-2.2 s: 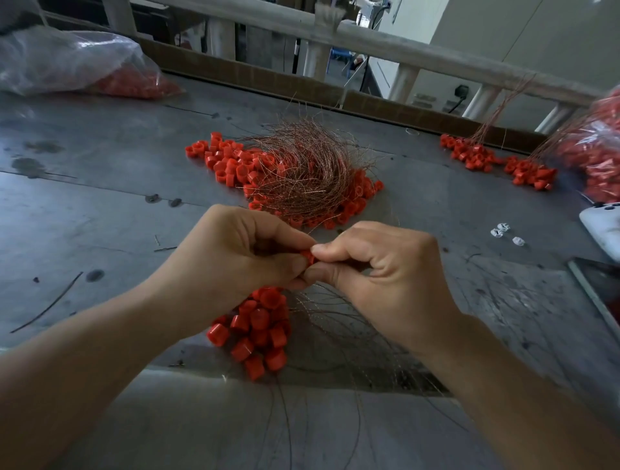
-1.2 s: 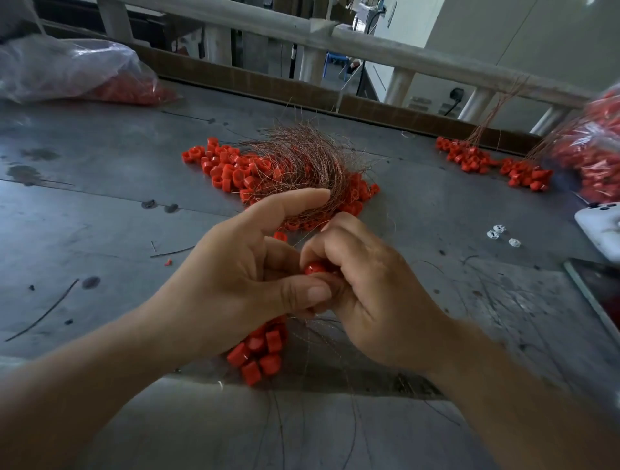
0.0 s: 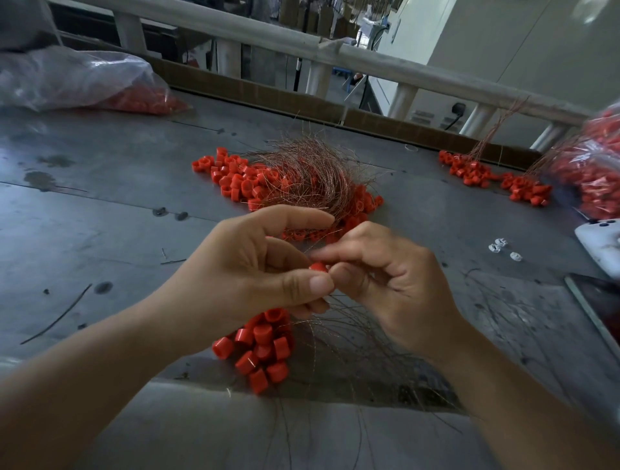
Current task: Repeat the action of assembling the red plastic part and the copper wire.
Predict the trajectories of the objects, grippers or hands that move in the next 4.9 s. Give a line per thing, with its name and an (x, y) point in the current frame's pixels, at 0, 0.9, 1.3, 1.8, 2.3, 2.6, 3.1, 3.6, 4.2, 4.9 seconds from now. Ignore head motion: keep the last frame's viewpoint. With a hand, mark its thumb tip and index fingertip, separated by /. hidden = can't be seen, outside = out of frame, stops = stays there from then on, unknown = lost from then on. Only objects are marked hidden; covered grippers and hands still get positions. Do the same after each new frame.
red plastic cap with copper wire: (318, 268) (274, 298) (270, 313) stops
red plastic cap: hidden hidden hidden hidden hidden (236, 225) hidden hidden hidden (303, 241)
left hand: (335, 286)/(343, 222) (257, 234)/(279, 240) (220, 214)/(236, 193) (246, 233)/(256, 194) (235, 206)/(233, 172) (242, 225)/(250, 187) (256, 195)/(258, 170) (285, 202)/(285, 210) (301, 227)/(302, 229) (314, 259)/(322, 237)
right hand: (328, 255)/(309, 235) (309, 282)/(309, 279) (301, 295)/(307, 294) (314, 262)/(325, 275) (313, 260)/(323, 274) (314, 259)/(323, 271) (333, 242)/(340, 252) (330, 241)/(329, 201) (341, 234)/(347, 203) (379, 205)/(388, 183)

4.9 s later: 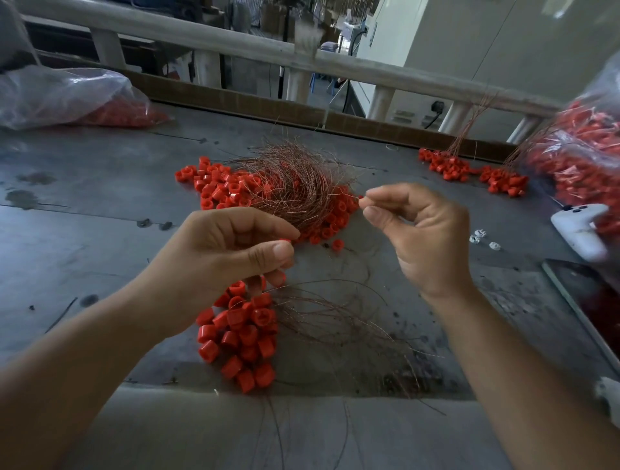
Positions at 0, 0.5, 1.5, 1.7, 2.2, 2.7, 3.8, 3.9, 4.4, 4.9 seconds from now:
red plastic cap: (285, 243) (308, 281) (319, 286) (315, 279) (315, 269) (304, 248) (302, 245) (302, 243) (307, 243) (309, 247)
thin copper wire: (356, 199) (314, 258) (329, 250) (332, 252) (341, 228) (339, 227) (318, 240) (318, 239) (322, 240) (325, 244)
left hand: (295, 259)/(303, 239) (319, 301)/(337, 272) (330, 306)/(344, 269) (331, 313)/(341, 266) (328, 283)/(339, 262) (295, 276)/(313, 245) (296, 276)/(317, 241) (297, 273)/(320, 240) (296, 268)/(325, 234) (298, 270)/(326, 236)
right hand: (359, 205)/(366, 184) (307, 258)/(310, 233) (325, 255)/(330, 233) (333, 241)/(321, 214) (345, 214)/(338, 219) (341, 219)/(332, 226) (317, 240)/(319, 248) (318, 240)/(320, 249) (318, 244)/(322, 253) (321, 247)/(325, 258)

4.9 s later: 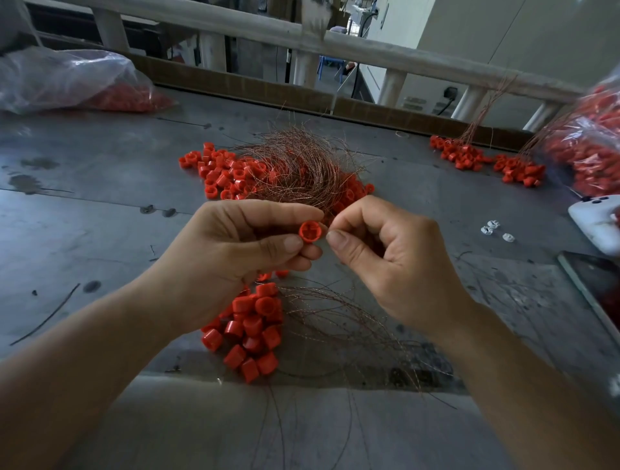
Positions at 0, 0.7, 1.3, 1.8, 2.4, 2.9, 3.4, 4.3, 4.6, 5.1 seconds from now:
red plastic cap: (310, 231) (310, 228) (307, 229) (303, 228) (302, 232) (300, 235) (302, 239) (300, 242) stops
thin copper wire: (327, 228) (330, 228) (356, 250) (351, 255) (356, 243) (351, 258) (349, 259) hidden hidden hidden
small red plastic insert: hidden hidden hidden (347, 232) (384, 195) (341, 223) (333, 225) (331, 225) (314, 237) (306, 244)
left hand: (298, 255)/(328, 219) (299, 250)/(325, 216) (295, 249)/(321, 223) (294, 245)/(320, 222) (294, 249)/(319, 228) (290, 251)/(321, 228) (292, 255)/(323, 229) (296, 257)/(314, 241) (297, 256)/(320, 236) (299, 259)/(317, 241)
right hand: (323, 231)/(327, 243) (329, 234)/(325, 232) (338, 233)/(352, 232) (346, 232)/(342, 216) (383, 202)/(378, 185) (343, 230)/(329, 212) (335, 237)/(323, 217) (315, 232)/(313, 219) (301, 250)/(304, 218) (298, 256)/(299, 230)

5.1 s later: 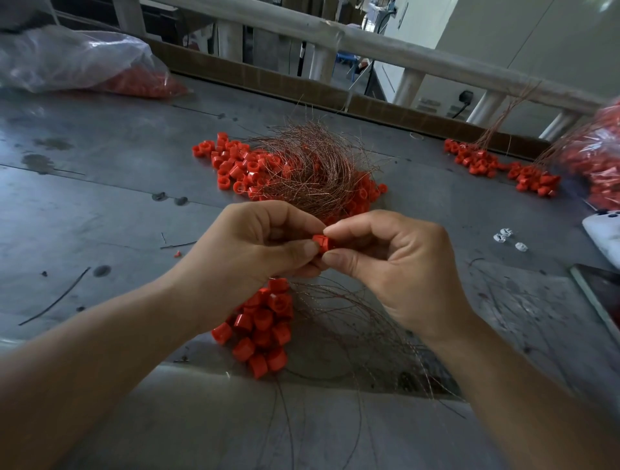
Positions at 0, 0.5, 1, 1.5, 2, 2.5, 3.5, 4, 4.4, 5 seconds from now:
red plastic cap: (319, 243) (324, 250) (321, 258) (328, 260) (342, 265) (333, 277) (333, 251) (310, 222) (295, 251) (280, 280)
thin copper wire: hidden hidden hidden hidden hidden hidden (342, 285) (337, 241) (347, 221) (345, 282)
small red plastic insert: (325, 243) (329, 250) (325, 258) (332, 260) hidden hidden hidden hidden hidden hidden
left hand: (317, 258)/(335, 241) (322, 263)/(341, 248) (320, 270)/(340, 245) (338, 285)/(349, 260) (348, 282)/(353, 226) (363, 299)/(366, 204) (335, 249)/(340, 187) (304, 224)/(339, 209) (280, 207)/(280, 194) (283, 279)/(291, 270)
right hand: (315, 255)/(318, 229) (319, 259)/(322, 228) (316, 267)/(319, 245) (319, 274)/(329, 243) (312, 270)/(314, 264) (312, 278)/(314, 275) (323, 266)/(322, 225) (318, 244)/(308, 224) (348, 225)/(339, 218) (336, 287)/(347, 293)

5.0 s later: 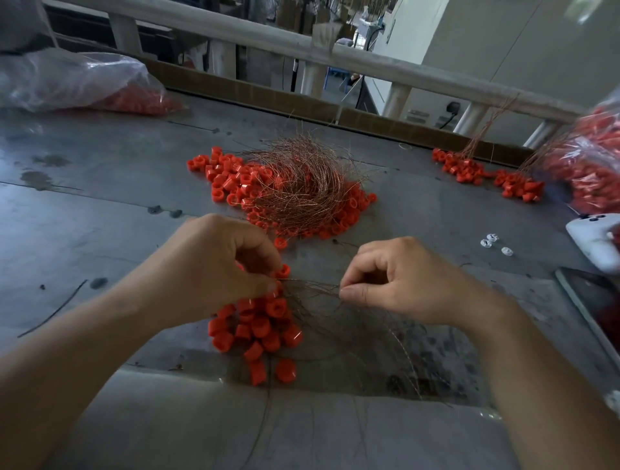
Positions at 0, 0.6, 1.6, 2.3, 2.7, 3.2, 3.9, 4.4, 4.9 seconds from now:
red plastic cap: hidden hidden (297, 257) (294, 254) (300, 236) (308, 255) (302, 249) (288, 205) (280, 210)
thin copper wire: hidden hidden (344, 209) (394, 168) (354, 192) (336, 203) (304, 215) (352, 183) (407, 143)
left hand: (277, 287)/(285, 278) (212, 205)/(222, 170) (297, 268)/(318, 255) (300, 264)/(313, 248) (307, 244)/(322, 231) (319, 269)/(333, 254) (309, 258)/(323, 240) (289, 216)/(296, 202) (284, 231)/(296, 196)
right hand: (329, 294)/(339, 300) (344, 237)/(352, 251) (340, 210)/(340, 201) (393, 163)/(399, 162) (348, 190)/(350, 179) (331, 205)/(336, 192) (300, 214)/(300, 212) (402, 161)/(407, 161) (409, 144)/(415, 139)

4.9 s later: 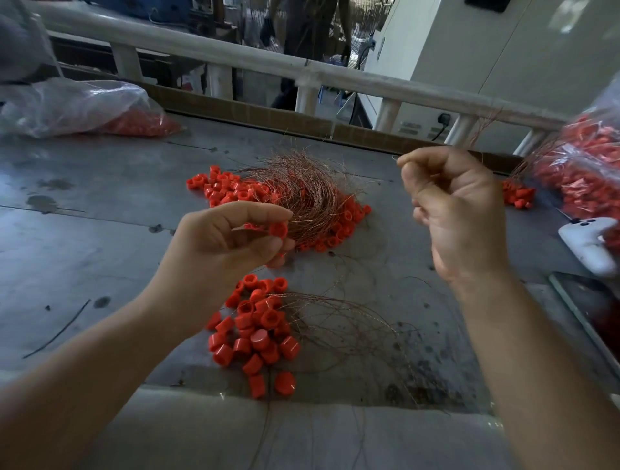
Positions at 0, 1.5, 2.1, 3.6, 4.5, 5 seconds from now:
red plastic cap: (278, 229) (298, 236) (297, 239) (306, 256) (300, 252) (297, 251)
thin copper wire: (396, 162) (311, 228) (311, 234) (335, 277) (343, 267) (339, 272)
small red plastic insert: hidden hidden hidden hidden (355, 215) (335, 221)
left hand: (282, 249)/(293, 215) (292, 261)/(307, 223) (288, 258)/(307, 225) (299, 274)/(322, 252) (294, 268)/(315, 244) (291, 268)/(315, 244)
right hand: (398, 163)/(403, 159) (310, 231)/(310, 231) (309, 232)/(309, 234) (344, 237)/(334, 223) (354, 216)/(347, 211) (338, 224)/(329, 218)

